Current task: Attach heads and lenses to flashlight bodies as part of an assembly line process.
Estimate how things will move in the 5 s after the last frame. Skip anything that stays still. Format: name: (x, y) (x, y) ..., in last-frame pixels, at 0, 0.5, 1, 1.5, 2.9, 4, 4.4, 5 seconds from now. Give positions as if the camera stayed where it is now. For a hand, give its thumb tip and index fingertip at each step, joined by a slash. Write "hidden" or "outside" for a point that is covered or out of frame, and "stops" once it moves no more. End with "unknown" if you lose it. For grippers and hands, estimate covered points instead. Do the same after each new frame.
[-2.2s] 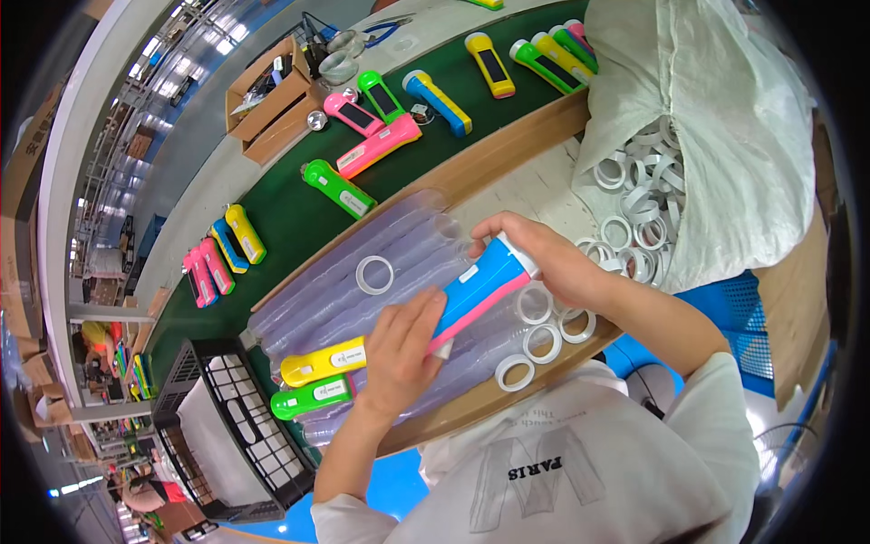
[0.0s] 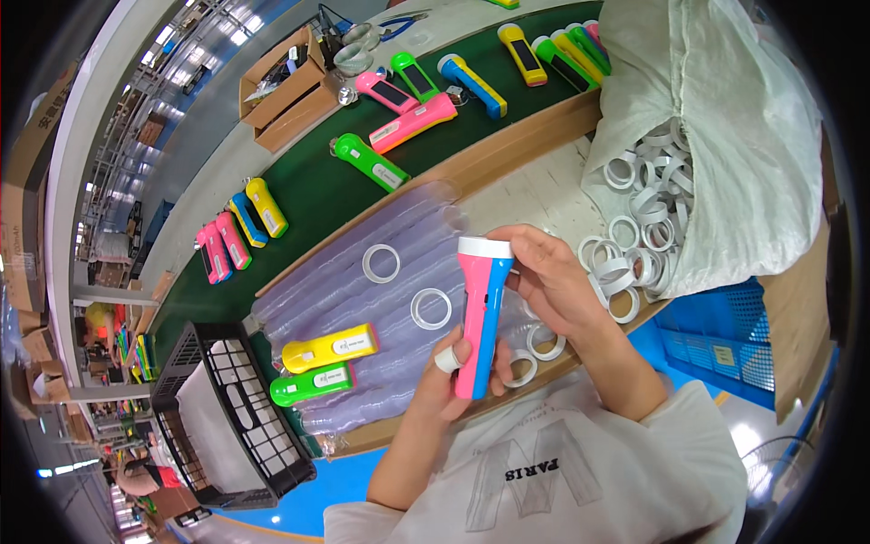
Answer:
pink and blue flashlight: (480, 316) (321, 176) (355, 161) stops
pink and yellow flashlight: (413, 122) (413, 122) (413, 122) (413, 122) (484, 159) (505, 306) (498, 266) (505, 258)
white plastic head ring: (540, 298) (540, 298) (539, 285) (525, 193) (549, 172) (603, 272) (569, 232) (545, 210)
left hand: (477, 346)/(493, 321) (362, 211)/(355, 181) (452, 255)/(468, 244) (461, 212)/(469, 199) (444, 211)/(410, 159) (462, 346)/(466, 290) (466, 305)/(460, 266) (495, 290)/(483, 244)
right hand: (522, 231)/(497, 237) (540, 288)/(563, 263) (536, 310)/(541, 287) (538, 172)/(519, 195) (569, 154)/(531, 158) (617, 298)/(566, 221) (591, 188)/(534, 174) (542, 186)/(521, 215)

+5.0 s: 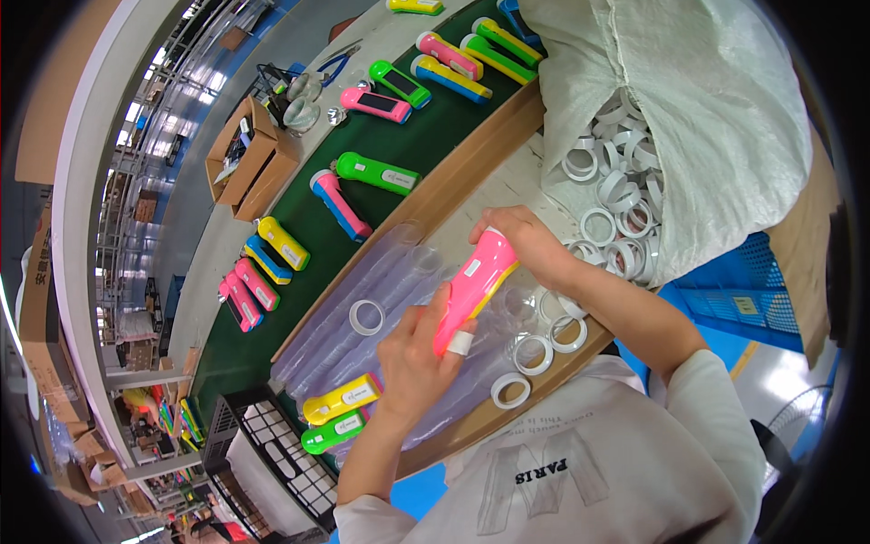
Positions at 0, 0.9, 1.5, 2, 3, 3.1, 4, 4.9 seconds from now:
pink and yellow flashlight: (474, 290) (516, 328) (425, 126) (437, 142) stops
green and blue flashlight: (400, 83) (400, 83) (400, 83) (409, 68) (360, 307) (364, 313) (395, 358) (386, 325)
pink and blue flashlight: (375, 105) (375, 105) (375, 105) (376, 89) (305, 361) stops
white plastic head ring: (499, 235) (519, 248) (453, 102) (458, 110) stops
white plastic head ring: hidden hidden hidden (541, 193) (454, 228) (455, 236) (458, 237) (452, 233)
left hand: (468, 327)/(444, 288) (512, 397)/(539, 355) (417, 164)/(400, 132) (440, 85)/(404, 95) (392, 321)/(380, 301) (425, 292)/(432, 274) (411, 281)/(415, 271) (408, 363)/(370, 331)
right hand: (487, 213)/(478, 245) (543, 238)/(523, 239) (571, 189)/(583, 171) (532, 215)/(544, 204) (467, 199)/(463, 229) (466, 206)/(462, 235) (469, 205)/(456, 232) (467, 198)/(460, 235)

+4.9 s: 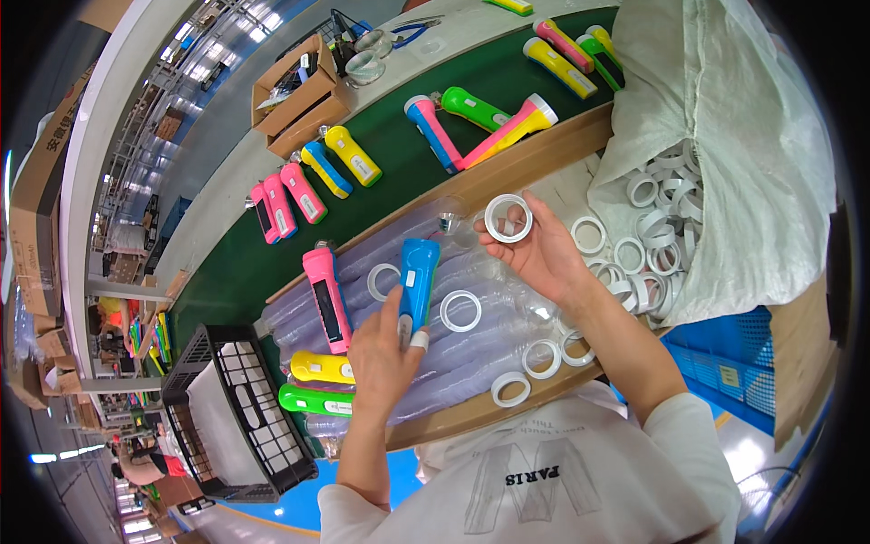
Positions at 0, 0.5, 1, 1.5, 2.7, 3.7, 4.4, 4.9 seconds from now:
green and blue flashlight: (415, 288) (438, 278) (456, 273) (460, 269) (472, 300) (497, 330) (469, 240) (461, 93)
white plastic head ring: (508, 218) (509, 224) (503, 221) (506, 223) (523, 252) (523, 277) (492, 193) (450, 69)
white plastic head ring: (587, 234) (587, 234) (587, 234) (587, 234) (587, 234) (587, 234) (578, 236) (560, 224)
left hand: (423, 333)/(397, 290) (403, 323)/(406, 281) (425, 324)/(418, 283) (440, 324)/(437, 276) (450, 346)/(441, 303) (503, 372)/(474, 335) (460, 272)/(440, 238) (474, 230)/(479, 207)
right hand: (530, 190)/(517, 221) (527, 196)/(494, 207) (526, 195)/(497, 204) (522, 204)/(505, 216) (515, 217)/(481, 235) (515, 299)/(529, 297) (547, 243)/(569, 221) (551, 236)/(560, 218)

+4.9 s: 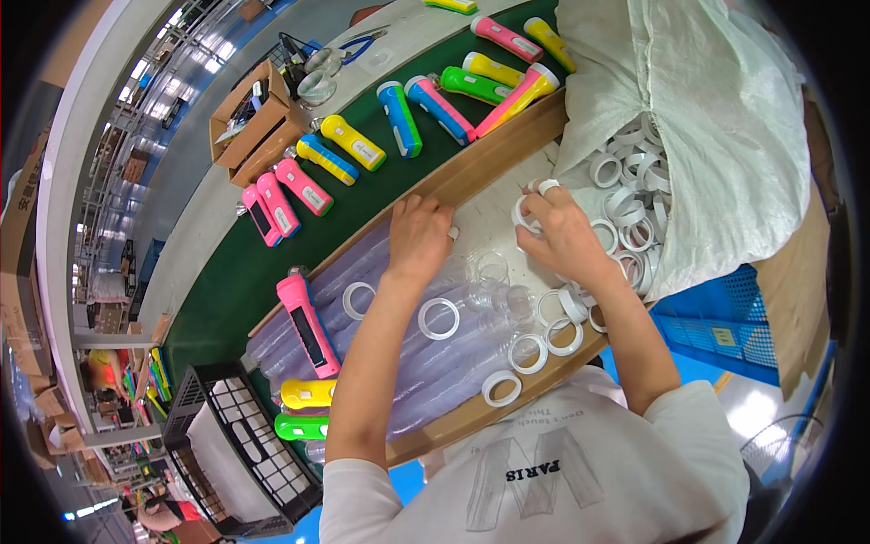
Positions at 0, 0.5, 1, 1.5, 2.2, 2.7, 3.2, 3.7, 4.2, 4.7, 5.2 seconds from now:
green and yellow flashlight: (476, 86) (476, 86) (506, 58) (498, 70) (473, 56) (503, 101) (548, 204) (536, 225) (473, 276) (472, 304) (454, 290)
white plastic head ring: (530, 215) (507, 194) (538, 174) (545, 167) (553, 163) (541, 163) (523, 184) (527, 192) (505, 227) (521, 262) (504, 246)
left hand: (447, 234)/(449, 211) (442, 225)/(442, 211) (495, 93)/(495, 83) (498, 77)/(487, 78) (495, 100)/(482, 91) (420, 231)/(416, 202) (441, 324)/(463, 288) (456, 339)/(474, 279) (429, 322)/(435, 277) (433, 344)/(443, 304) (420, 330)/(423, 292)
right hand: (523, 228)/(529, 209) (505, 210)/(508, 179) (563, 157)/(541, 163) (578, 150)/(554, 159) (586, 147)/(560, 152) (572, 147)/(538, 148) (550, 166)/(516, 160) (546, 173)/(510, 164) (510, 220)/(481, 206) (487, 212)/(463, 244) (490, 212)/(470, 243)

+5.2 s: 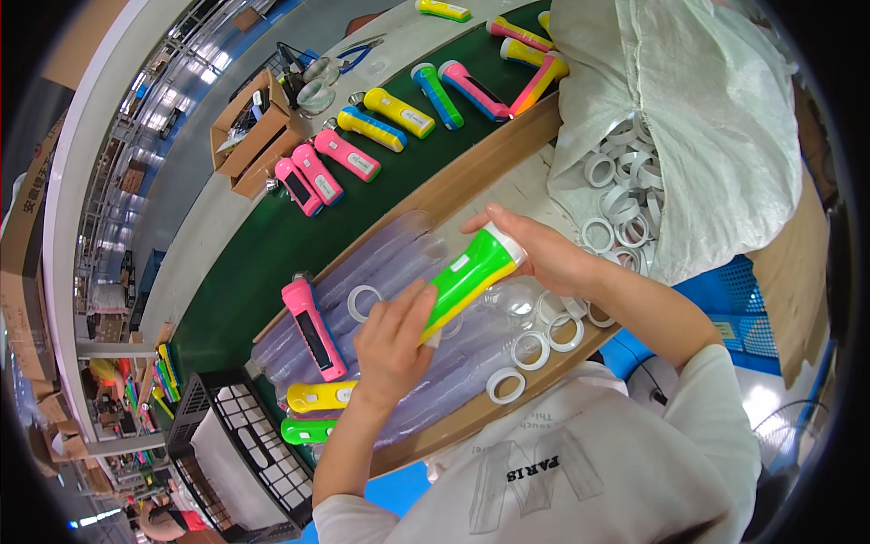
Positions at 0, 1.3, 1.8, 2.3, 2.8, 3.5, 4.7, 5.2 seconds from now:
green and yellow flashlight: (468, 279) (458, 358) (464, 341) (462, 330) (434, 324) (385, 297) (265, 274) (265, 274)
green and yellow flashlight: (398, 112) (398, 112) (398, 112) (398, 112) (398, 112) (398, 112) (400, 103) (355, 159)
yellow and blue flashlight: (371, 128) (371, 128) (371, 128) (371, 128) (371, 128) (371, 128) (368, 99) (323, 164)
pink and green flashlight: (347, 155) (347, 155) (347, 155) (347, 155) (347, 155) (347, 155) (359, 121) (309, 192)
pink and blue flashlight: (317, 174) (317, 174) (317, 174) (317, 174) (317, 174) (317, 174) (347, 132) (291, 219)
pink and blue flashlight: (298, 186) (298, 186) (298, 186) (298, 186) (298, 186) (298, 186) (327, 143) (272, 245)
white plastic head ring: (506, 243) (425, 365) (436, 306) (451, 295) (438, 256) (374, 240) (247, 271) (247, 271)
white plastic head ring: hidden hidden hidden hidden hidden hidden (583, 268) (482, 210)
left hand: (425, 329)/(429, 289) (503, 366)/(481, 322) (520, 375)/(497, 327) (488, 358)/(468, 318) (407, 342)/(465, 315) (364, 298)/(398, 292) (410, 140)/(427, 120) (436, 231)/(444, 214)
right hand: (492, 210)/(473, 242) (491, 290)/(496, 270) (495, 268)/(483, 252) (484, 269)/(493, 255) (497, 243)/(469, 235) (509, 515)/(520, 500) (574, 303)/(583, 261) (485, 241)/(487, 196)

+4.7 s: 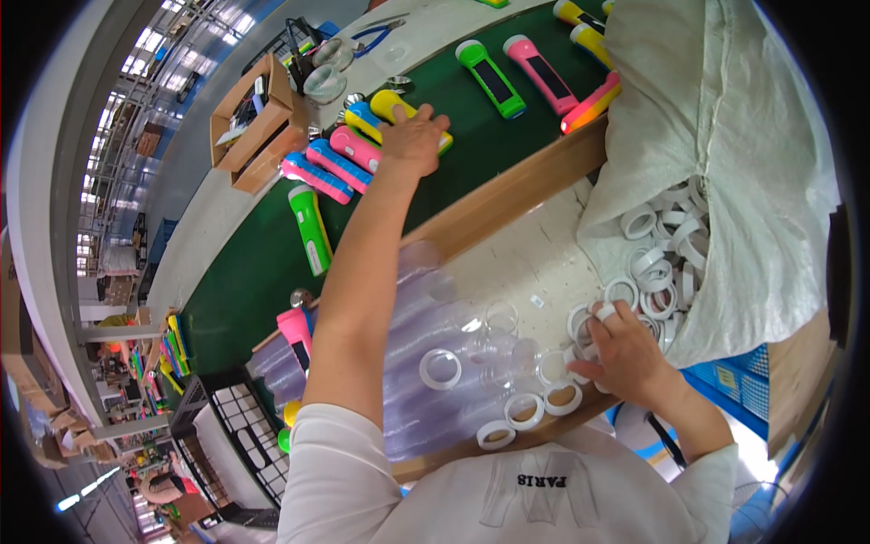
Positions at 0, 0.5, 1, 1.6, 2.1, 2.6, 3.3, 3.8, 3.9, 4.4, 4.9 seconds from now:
green and yellow flashlight: (408, 120) (344, 214) (344, 214) (344, 214) (355, 189) (347, 387) (331, 375) (357, 425) (373, 433) (387, 478) (401, 532)
yellow and blue flashlight: (366, 122) (291, 263) stops
pink and green flashlight: (356, 147) (278, 299) stops
pink and blue flashlight: (340, 165) (268, 308) stops
pink and blue flashlight: (317, 178) (254, 325) stops
white plastic head ring: (593, 330) (490, 271) (475, 259) (465, 277) (466, 269) (472, 264) (450, 302) (460, 346) (469, 356) (475, 383) hidden
left hand: (422, 151)/(443, 128) (442, 268)/(452, 250) (482, 309)/(492, 295) (425, 238)/(418, 227) (363, 207)/(355, 192) (330, 407)/(299, 401) (257, 372)/(267, 365) (309, 414)/(314, 389) (326, 416)/(332, 391) (401, 460)/(400, 412) (426, 490)/(424, 441)
right hand: (576, 366)/(594, 322) (490, 304)/(498, 258) (479, 284)/(481, 235) (470, 303)/(464, 241) (472, 301)/(464, 239) (473, 293)/(471, 229) (462, 331)/(453, 283) (472, 374)/(457, 332) (476, 382)/(458, 332) (475, 401)/(445, 358) (473, 511)/(436, 460)

